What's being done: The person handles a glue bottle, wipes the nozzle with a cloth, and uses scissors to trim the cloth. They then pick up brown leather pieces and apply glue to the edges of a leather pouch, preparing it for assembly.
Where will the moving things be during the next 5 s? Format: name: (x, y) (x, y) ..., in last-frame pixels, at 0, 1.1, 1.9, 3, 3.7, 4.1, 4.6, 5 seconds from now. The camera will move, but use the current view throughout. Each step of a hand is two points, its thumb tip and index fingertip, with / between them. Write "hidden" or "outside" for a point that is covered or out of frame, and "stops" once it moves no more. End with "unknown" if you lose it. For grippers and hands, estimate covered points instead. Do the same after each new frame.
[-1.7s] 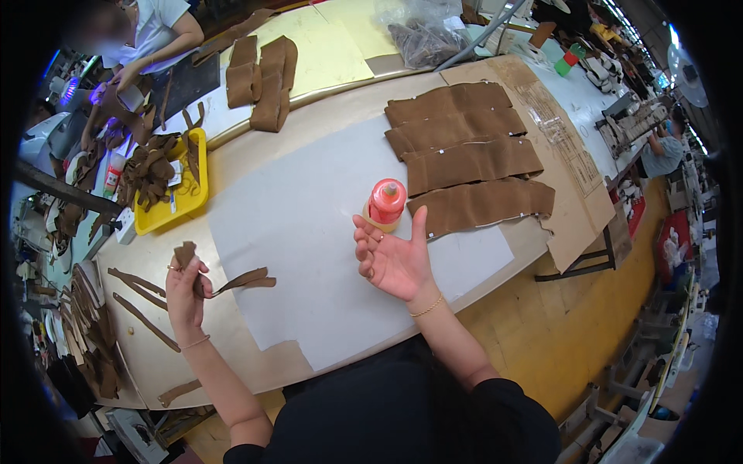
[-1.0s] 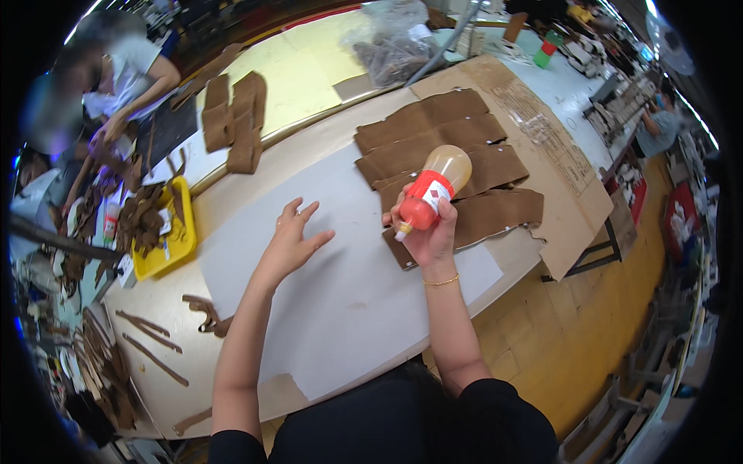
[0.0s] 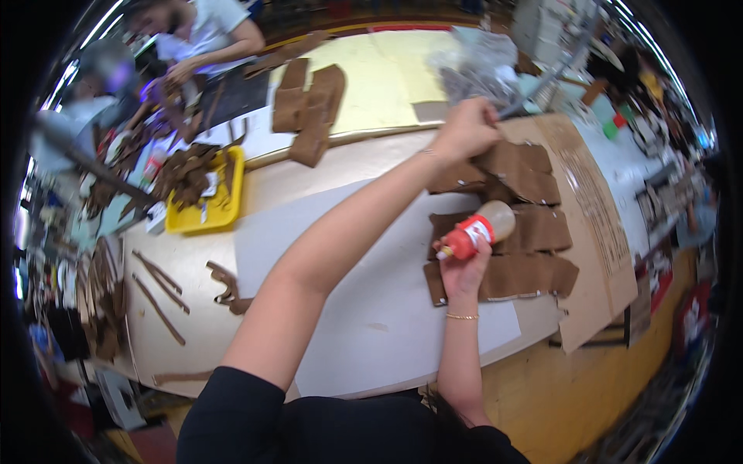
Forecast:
glue bottle with red label: (477, 231) (488, 229) (379, 220) (368, 215) (476, 193) (465, 193) (426, 206) (442, 202)
wide brown leather loop: (488, 169) (332, 306) (331, 303) (265, 308) (269, 296) (248, 309) (135, 356) (258, 316)
wide brown leather loop: hidden (276, 362) (276, 362) (276, 362) (340, 278) (292, 281) (274, 283) (274, 283)
left hand: (499, 138)/(490, 122) (295, 192)/(299, 186) (328, 284)/(317, 289) (254, 284)/(259, 261) (277, 304)/(281, 272) (270, 356)/(275, 286) (157, 390)/(164, 323) (267, 321)/(272, 289)
right hand: (482, 234)/(460, 225) (492, 229)/(475, 216) (384, 210)/(365, 216) (371, 210)/(358, 213) (472, 192)/(461, 189) (472, 195)/(445, 187) (434, 205)/(411, 202) (422, 217)/(435, 187)

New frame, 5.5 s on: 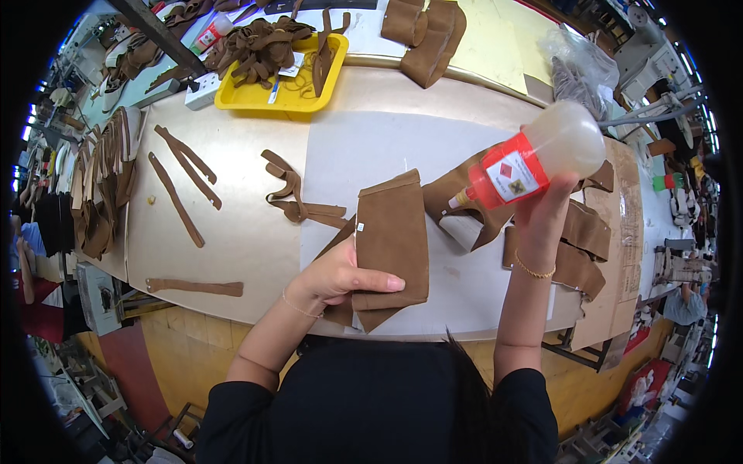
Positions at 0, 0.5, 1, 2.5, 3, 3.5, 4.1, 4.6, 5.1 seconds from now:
glue bottle with red label: (532, 159) (493, 119) (493, 117) (489, 153) (487, 176) (513, 162) (481, 135) (464, 131) (467, 158)
wide brown leather loop: (391, 244) (390, 242) (391, 241) (380, 231) (372, 229) (369, 235) (366, 247) stops
left hand: (397, 287)/(411, 239) (402, 288)/(411, 231) (407, 294)/(415, 228) (401, 281)/(406, 228) (392, 277)/(402, 222) (375, 231)/(380, 199) (374, 263)/(387, 229) (372, 265)/(386, 225) (368, 263)/(385, 217)
right hand: (570, 181)/(544, 127) (539, 105)/(488, 88) (542, 104)/(491, 85) (528, 162)/(493, 108) (532, 184)/(490, 124) (566, 149)/(482, 136) (518, 141)/(475, 99) (493, 123)/(446, 106) (497, 160)/(449, 122)

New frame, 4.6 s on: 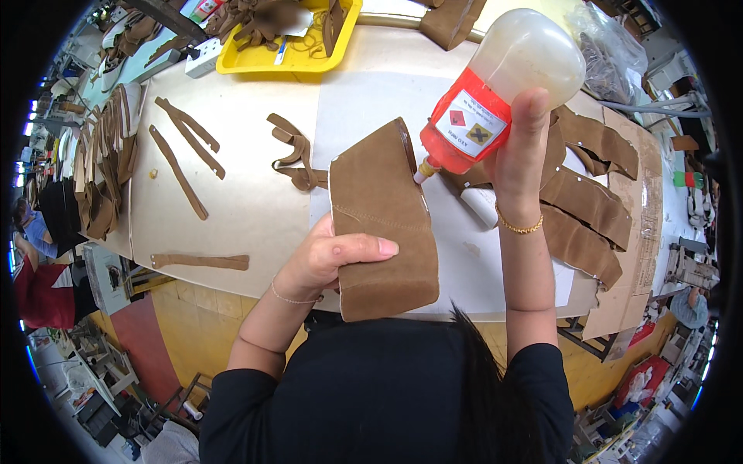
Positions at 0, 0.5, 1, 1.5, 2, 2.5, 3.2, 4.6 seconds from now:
glue bottle with red label: (502, 95) (503, 127) (501, 159) (529, 116) (552, 104) (550, 78) (547, 117) (536, 164)
wide brown leather loop: (382, 223) (380, 219) (378, 213) (399, 200) (400, 201) (394, 212) (389, 208) (360, 182)
left hand: (389, 244)/(406, 198) (384, 242)/(404, 188) (377, 210)/(395, 180) (395, 202)/(375, 143) (385, 208)/(389, 167) (412, 268)/(371, 163) (411, 265)/(365, 158) (360, 187)/(355, 143)
right hand: (540, 89)/(478, 67) (542, 134)/(480, 85) (551, 162)/(482, 105) (584, 107)/(516, 84) (616, 105)/(543, 65) (605, 120)/(533, 40) (565, 185)/(526, 61) (602, 167)/(493, 139)

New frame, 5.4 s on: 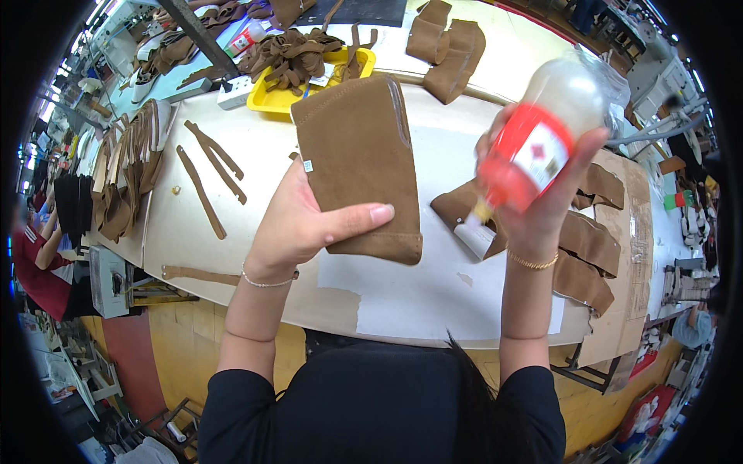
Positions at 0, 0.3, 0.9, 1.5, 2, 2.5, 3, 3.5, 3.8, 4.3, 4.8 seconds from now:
glue bottle with red label: (542, 137) (564, 68) (543, 110) (547, 155) (563, 171) (570, 209) (567, 210) (573, 221) (570, 216) (580, 218) (586, 219)
wide brown leather loop: (361, 166) (386, 198) (374, 200) (385, 203) (279, 144) outside outside (531, 86) (525, 93) stops
wide brown leather loop: (467, 213) (467, 213) (467, 213) (467, 213) (467, 213) (467, 213) (467, 213) (467, 213) (467, 213) (559, 190) (561, 198)
left hand: (391, 210)/(378, 148) (409, 250)/(400, 163) (405, 251)/(393, 163) (415, 242)/(401, 161) (318, 188)/(338, 121) (297, 46)/(323, 13) unknown
right hand: (610, 142)/(509, 108) (654, 124)/(555, 52) (625, 182)/(545, 64) (586, 228)/(546, 96) (602, 176)/(542, 153) (595, 209)/(562, 194) (593, 216)/(563, 202) (596, 226)/(565, 207) (594, 219)/(563, 202) (602, 225)/(578, 203) (606, 228)/(584, 206)

